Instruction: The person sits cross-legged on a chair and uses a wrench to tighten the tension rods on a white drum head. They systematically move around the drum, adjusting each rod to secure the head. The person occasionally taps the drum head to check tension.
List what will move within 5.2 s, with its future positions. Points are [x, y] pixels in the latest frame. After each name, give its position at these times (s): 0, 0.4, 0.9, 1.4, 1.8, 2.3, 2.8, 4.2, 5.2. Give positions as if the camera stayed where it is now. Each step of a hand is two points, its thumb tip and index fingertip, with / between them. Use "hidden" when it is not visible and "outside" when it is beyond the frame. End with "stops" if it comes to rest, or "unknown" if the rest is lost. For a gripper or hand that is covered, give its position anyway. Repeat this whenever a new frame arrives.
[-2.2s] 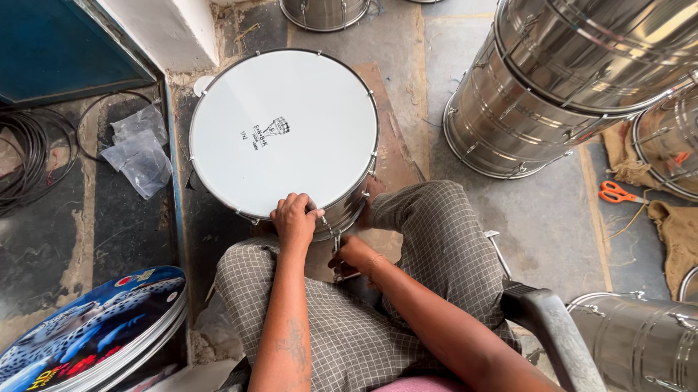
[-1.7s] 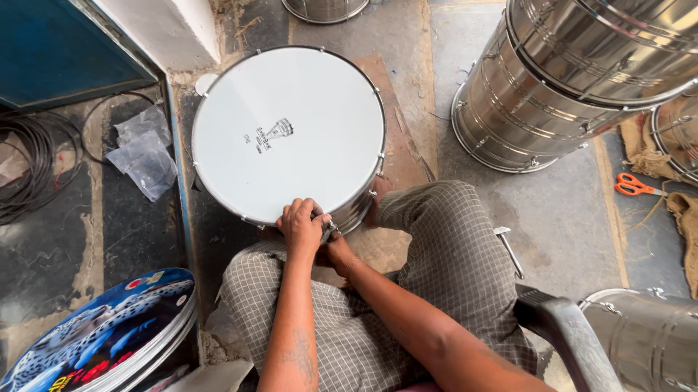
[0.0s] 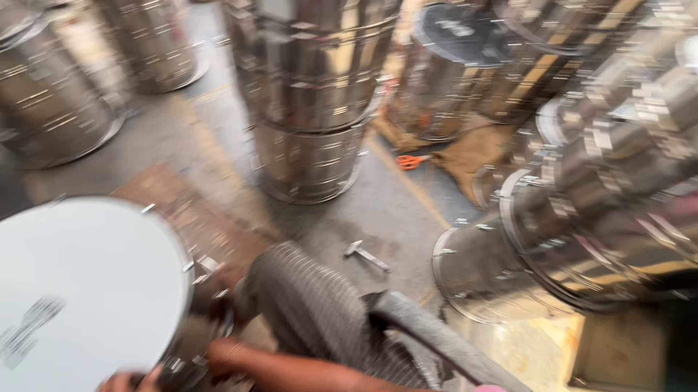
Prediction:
small metal wrench: hidden [221, 381] [224, 345] [219, 366] [223, 348] [214, 363] [224, 341] [209, 363] [210, 360]
left hand: [179, 358]/[157, 371] [181, 354]/[165, 366] [183, 353]/[169, 365] [184, 353]/[170, 363] [184, 355]/[170, 365] [183, 354]/[170, 365] [182, 355]/[169, 366] stops
right hand: [214, 374]/[218, 366] [217, 389]/[215, 380] [228, 348]/[230, 344] [217, 378]/[213, 375] [232, 342]/[231, 338] [214, 377]/[211, 379] [234, 332]/[239, 332] [204, 382]/[202, 376] [203, 379]/[201, 374]

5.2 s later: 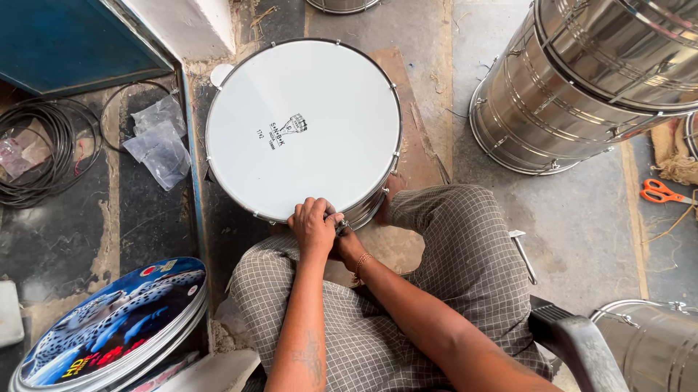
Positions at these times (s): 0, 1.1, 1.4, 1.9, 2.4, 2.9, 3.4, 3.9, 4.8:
steel drum with white head: [303, 131] [325, 130] [321, 128] [311, 136] stops
small metal wrench: [340, 228] [422, 148] [439, 140] [381, 227] [354, 240] [351, 239] [348, 241] [345, 248] [348, 241]
left hand: [343, 213]/[330, 214] [329, 204]/[318, 213] [363, 212]/[347, 212] [357, 217]/[347, 211] [353, 221]/[342, 217] [351, 224]/[337, 213] [351, 226]/[336, 214] [351, 224]/[337, 212] [356, 220]/[339, 213]
right hand: [329, 236]/[328, 232] [408, 153]/[410, 154] [424, 141]/[432, 141] [376, 226]/[378, 225] [354, 228]/[350, 230] [351, 225]/[347, 236] [347, 228]/[346, 235] [350, 229]/[348, 235] [344, 245]/[341, 243]

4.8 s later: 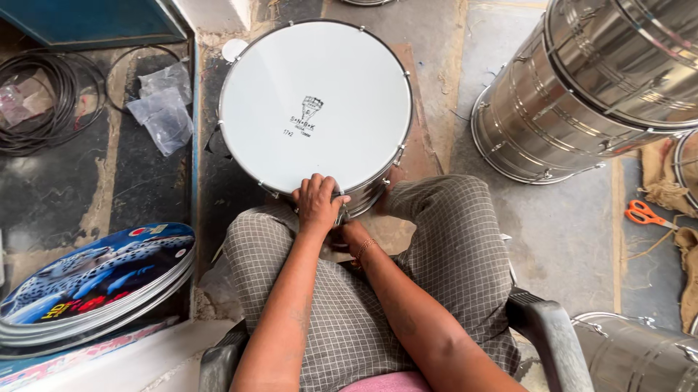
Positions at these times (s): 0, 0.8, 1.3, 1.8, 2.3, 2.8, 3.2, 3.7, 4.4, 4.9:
steel drum with white head: [315, 109] [314, 110] [312, 109] [311, 109] [315, 108] [313, 112] [313, 106] [315, 110] [328, 116] [313, 114]
small metal wrench: [338, 223] [350, 224] [355, 220] [360, 216] [354, 220] [347, 224] [368, 209] [395, 189] [427, 123] [369, 215]
left hand: [350, 199]/[334, 190] [349, 199]/[333, 190] [347, 200]/[331, 192] [346, 200]/[331, 191] [348, 199]/[334, 191] [349, 200]/[334, 190] [348, 198]/[334, 189] [309, 170]/[290, 159] [313, 187]/[309, 188] [349, 199]/[336, 192]
right hand: [333, 227]/[330, 225] [345, 233]/[349, 231] [325, 212]/[324, 211] [358, 226]/[360, 230] [329, 224]/[331, 218] [342, 231]/[341, 236] [331, 215]/[330, 215] [383, 185]/[383, 189] [416, 129]/[426, 131] [366, 218]/[365, 215]

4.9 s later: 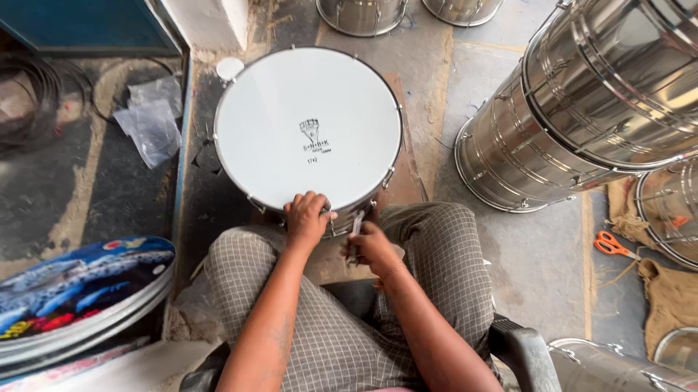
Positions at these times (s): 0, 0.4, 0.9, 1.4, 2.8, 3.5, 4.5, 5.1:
small metal wrench: [356, 231] [328, 236] [343, 232] [328, 236] [335, 240] [353, 229] [344, 230] [327, 237]
right hand: [353, 234]/[352, 231] [321, 245]/[319, 242] [357, 232]/[358, 229] [312, 233]/[309, 235] [331, 250]/[330, 253] [358, 235]/[356, 235] [350, 236]/[351, 235] [320, 242]/[318, 240]

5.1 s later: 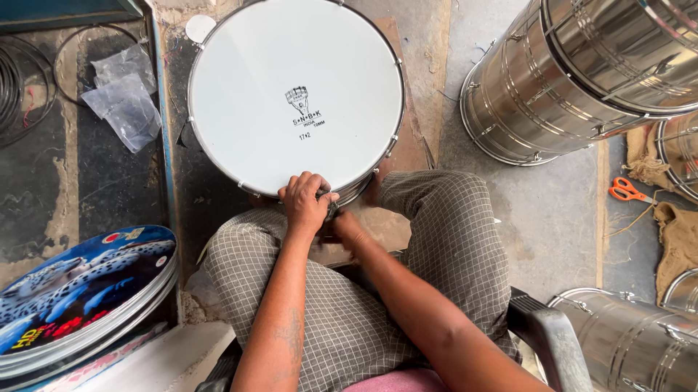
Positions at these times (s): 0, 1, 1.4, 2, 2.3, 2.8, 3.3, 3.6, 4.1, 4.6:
small metal wrench: [332, 213] [338, 217] [333, 211] [333, 218] [334, 212] [334, 210] [342, 203] [354, 201] [338, 219] [336, 209]
right hand: [325, 219]/[322, 218] [335, 231]/[332, 232] [325, 215]/[323, 216] [328, 226]/[325, 224] [327, 219]/[324, 215] [318, 210]/[315, 210] [352, 210]/[352, 210] [358, 211]/[357, 210] [333, 231]/[333, 227] [319, 212]/[318, 211]

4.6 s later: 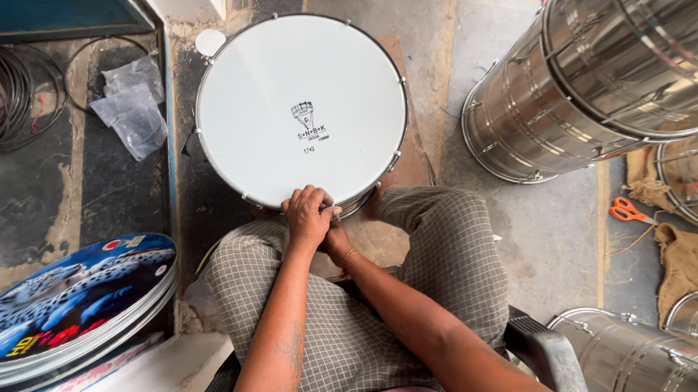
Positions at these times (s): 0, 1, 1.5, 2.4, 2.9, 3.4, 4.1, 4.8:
small metal wrench: [335, 221] [334, 225] [344, 216] [337, 227] [336, 229] [366, 225] [339, 223] [345, 235]
right hand: [318, 225]/[316, 223] [316, 230]/[314, 227] [349, 221]/[353, 225] [322, 235]/[320, 234] [332, 229]/[332, 228] [364, 239]/[365, 249] [319, 225]/[317, 224] [342, 245]/[339, 247]

